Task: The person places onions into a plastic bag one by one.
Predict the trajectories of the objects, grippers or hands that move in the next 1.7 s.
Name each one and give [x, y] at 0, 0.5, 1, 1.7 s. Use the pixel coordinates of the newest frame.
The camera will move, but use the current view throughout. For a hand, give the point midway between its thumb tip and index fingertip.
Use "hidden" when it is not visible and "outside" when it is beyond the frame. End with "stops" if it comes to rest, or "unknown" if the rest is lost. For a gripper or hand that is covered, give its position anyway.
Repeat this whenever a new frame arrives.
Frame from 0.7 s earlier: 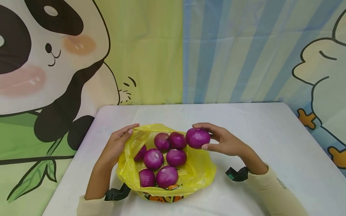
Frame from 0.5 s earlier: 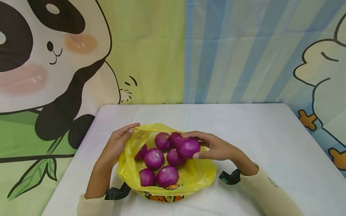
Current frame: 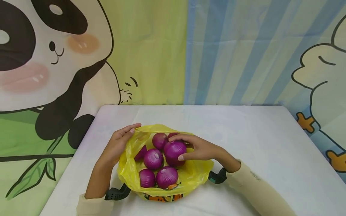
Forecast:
purple onion: [175, 151] [165, 150] [162, 152] [161, 155]
right hand: [173, 150] [162, 152] [158, 155] [159, 158]

